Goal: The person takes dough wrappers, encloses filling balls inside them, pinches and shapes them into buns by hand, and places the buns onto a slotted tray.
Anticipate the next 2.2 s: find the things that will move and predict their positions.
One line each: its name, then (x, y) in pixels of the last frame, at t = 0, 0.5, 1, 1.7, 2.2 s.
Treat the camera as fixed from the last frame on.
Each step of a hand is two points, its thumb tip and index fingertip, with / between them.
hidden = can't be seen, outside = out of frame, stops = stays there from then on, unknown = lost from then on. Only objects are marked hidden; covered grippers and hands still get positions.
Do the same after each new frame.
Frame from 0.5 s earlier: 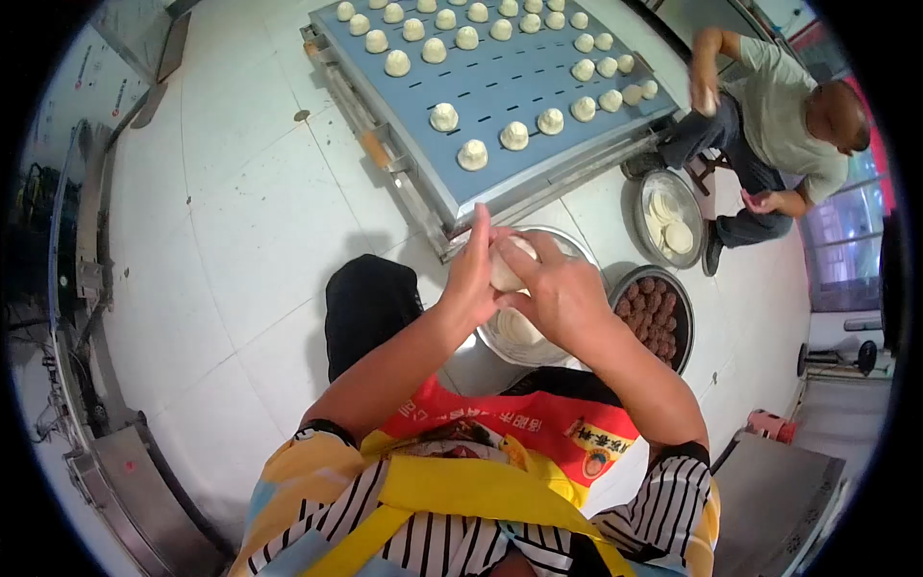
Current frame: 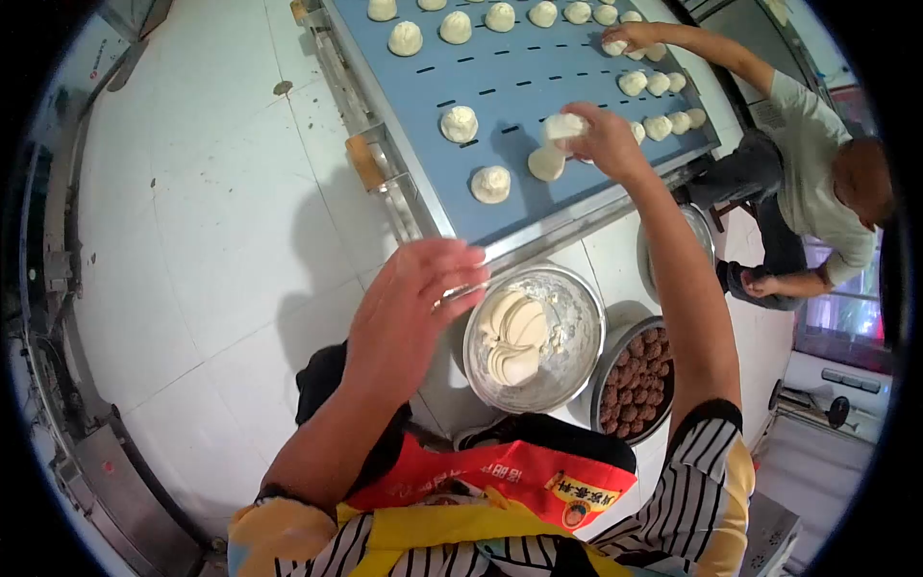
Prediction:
white filled dough bun: (565, 128) (509, 108) (511, 108) (510, 109) hidden
left hand: (403, 251)/(452, 243) (384, 199)/(422, 209) (409, 210)/(440, 217) (429, 221)/(448, 223) unknown
right hand: (560, 150)/(563, 119) (516, 116)/(502, 97) (513, 120)/(503, 93) (502, 116)/(504, 89) unknown

